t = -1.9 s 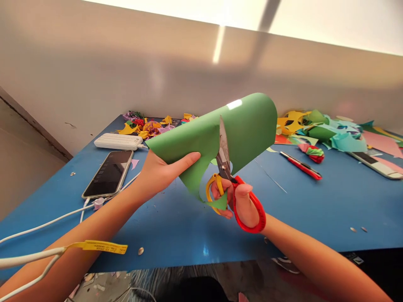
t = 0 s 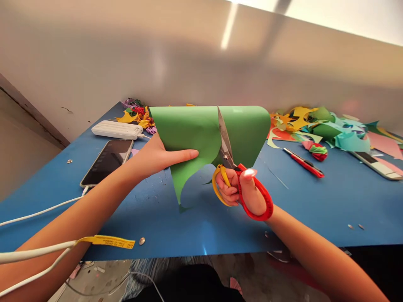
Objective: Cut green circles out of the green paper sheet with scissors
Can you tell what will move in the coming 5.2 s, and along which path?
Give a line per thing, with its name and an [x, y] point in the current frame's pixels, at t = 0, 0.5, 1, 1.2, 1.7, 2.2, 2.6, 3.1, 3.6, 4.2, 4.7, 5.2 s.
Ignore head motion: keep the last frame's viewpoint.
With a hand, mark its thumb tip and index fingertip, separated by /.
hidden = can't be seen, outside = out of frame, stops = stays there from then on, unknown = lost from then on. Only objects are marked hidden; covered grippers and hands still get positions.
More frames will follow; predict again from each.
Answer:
red and yellow scissors: [229, 164] [208, 149] [187, 157] [188, 160] [193, 158] [195, 157] [197, 157] [201, 156] stops
green paper sheet: [207, 137] [180, 119] [168, 130] [161, 131] [170, 135] [172, 134] [175, 133] [181, 128] [174, 119] [173, 126] [176, 126] [178, 124]
left hand: [199, 152]/[198, 132] [190, 143]/[183, 166] [169, 122]/[157, 142] [174, 127]/[164, 152] [186, 139]/[175, 168] [187, 139]/[175, 170] [189, 139]/[175, 171] [190, 137]/[172, 155] [184, 131]/[164, 153] [188, 135]/[169, 157] [188, 135]/[169, 157] [188, 135]/[168, 154]
right hand: [252, 168]/[223, 188] [220, 142]/[204, 170] [204, 154]/[183, 181] [207, 159]/[174, 183] [213, 152]/[179, 177] [216, 151]/[182, 175] [218, 151]/[181, 177] [219, 151]/[191, 178] [221, 160]/[185, 179] [218, 154]/[191, 179] [218, 154]/[196, 179] [215, 157]/[197, 179]

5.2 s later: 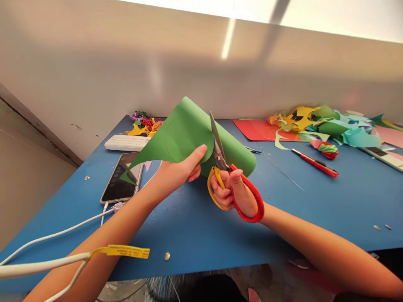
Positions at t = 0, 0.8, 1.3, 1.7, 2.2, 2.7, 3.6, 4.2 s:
red and yellow scissors: [222, 164] [218, 170] [220, 172] [221, 172] [221, 171] [223, 170] [219, 171] [215, 176]
green paper sheet: [198, 136] [200, 125] [227, 143] [213, 141] [213, 141] [211, 141] [207, 144] [211, 147]
left hand: [207, 146]/[191, 166] [202, 146]/[196, 156] [204, 156]/[196, 173] [215, 154]/[207, 177] [213, 156]/[205, 180] [214, 156]/[206, 181] [208, 153]/[204, 170] [206, 147]/[199, 165]
right hand: [238, 166]/[218, 188] [228, 180]/[213, 194] [243, 181]/[195, 184] [245, 174]/[198, 191] [247, 173]/[202, 194] [248, 170]/[208, 193] [238, 172]/[209, 195] [237, 177]/[206, 202]

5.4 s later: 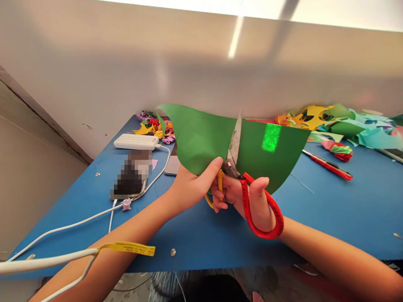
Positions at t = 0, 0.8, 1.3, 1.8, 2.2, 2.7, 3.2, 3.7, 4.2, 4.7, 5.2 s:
green paper sheet: [234, 147] [233, 147] [231, 147] [224, 140] [222, 140] [223, 144] [220, 143] [220, 146] [206, 148] [209, 146] [209, 146]
left hand: [226, 157]/[218, 184] [225, 156]/[213, 182] [215, 145]/[206, 165] [217, 154]/[207, 170] [225, 152]/[215, 172] [225, 154]/[213, 181] [226, 155]/[214, 173] [224, 155]/[215, 164] [206, 146]/[198, 164] [210, 163]/[202, 173] [223, 154]/[217, 179]
right hand: [265, 173]/[213, 193] [263, 171]/[224, 195] [256, 175]/[222, 199] [270, 176]/[207, 196] [265, 175]/[207, 198] [269, 171]/[214, 196] [271, 170]/[224, 197] [256, 171]/[233, 198] [256, 177]/[225, 203] [267, 182]/[204, 197] [270, 176]/[211, 202]

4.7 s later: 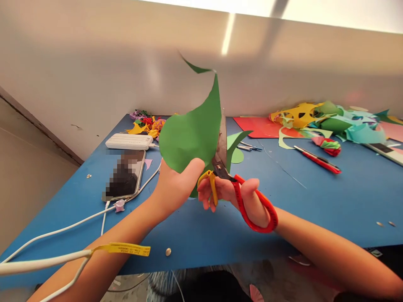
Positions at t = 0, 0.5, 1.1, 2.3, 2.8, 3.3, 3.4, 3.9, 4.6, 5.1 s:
red and yellow scissors: [221, 171] [222, 171] [224, 171] [224, 171] [225, 171] [224, 170] [225, 169] [223, 170] [238, 149] [240, 140]
green paper sheet: [201, 144] [202, 144] [205, 145] [204, 150] [206, 150] [210, 151] [211, 151] [207, 174] stops
green paper circle: hidden hidden hidden hidden hidden hidden hidden [180, 143] [189, 139] [218, 156]
left hand: [202, 161]/[194, 171] [215, 152]/[210, 177] [215, 154]/[211, 180] [204, 144]/[200, 167] [213, 158]/[207, 180] unknown
right hand: [258, 178]/[198, 195] [261, 173]/[205, 201] [259, 166]/[207, 195] [253, 174]/[218, 202] [263, 177]/[201, 201] [263, 170]/[208, 199] [262, 170]/[212, 199] [245, 173]/[222, 199] [237, 157]/[226, 175] [226, 154]/[243, 156]

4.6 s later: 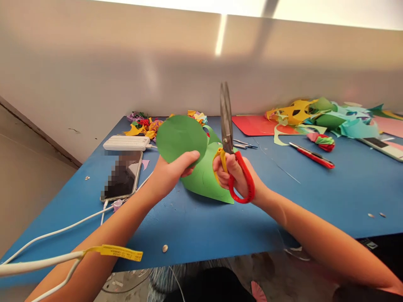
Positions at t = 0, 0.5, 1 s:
red and yellow scissors: [229, 147] [232, 138] [248, 150]
green paper sheet: [205, 176] [205, 176] [198, 192]
green paper circle: [181, 139] [211, 154] [238, 157]
left hand: [201, 154]/[189, 162] [212, 167]/[206, 174] [199, 172]/[184, 176]
right hand: [227, 155]/[219, 173] [219, 152]/[236, 154] [242, 157]/[255, 157]

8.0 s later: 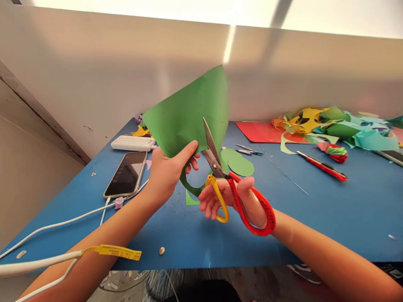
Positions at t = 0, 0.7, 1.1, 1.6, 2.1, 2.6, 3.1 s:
red and yellow scissors: [218, 172] [221, 170] [222, 169] [224, 169] [222, 170] [226, 171] [229, 171]
green paper sheet: [189, 116] [203, 119] [202, 118] [197, 121] [202, 120] [212, 121] [216, 120]
left hand: [200, 143]/[197, 151] [208, 151]/[203, 164] [209, 152]/[205, 166] [210, 154]/[206, 168] [205, 146]/[203, 166] [210, 153]/[208, 180] [209, 155]/[207, 183]
right hand: [250, 175]/[204, 206] [242, 165]/[202, 194] [242, 162]/[215, 195] [243, 165]/[220, 196] [247, 168]/[216, 200] [263, 172]/[201, 192] [266, 169]/[211, 196]

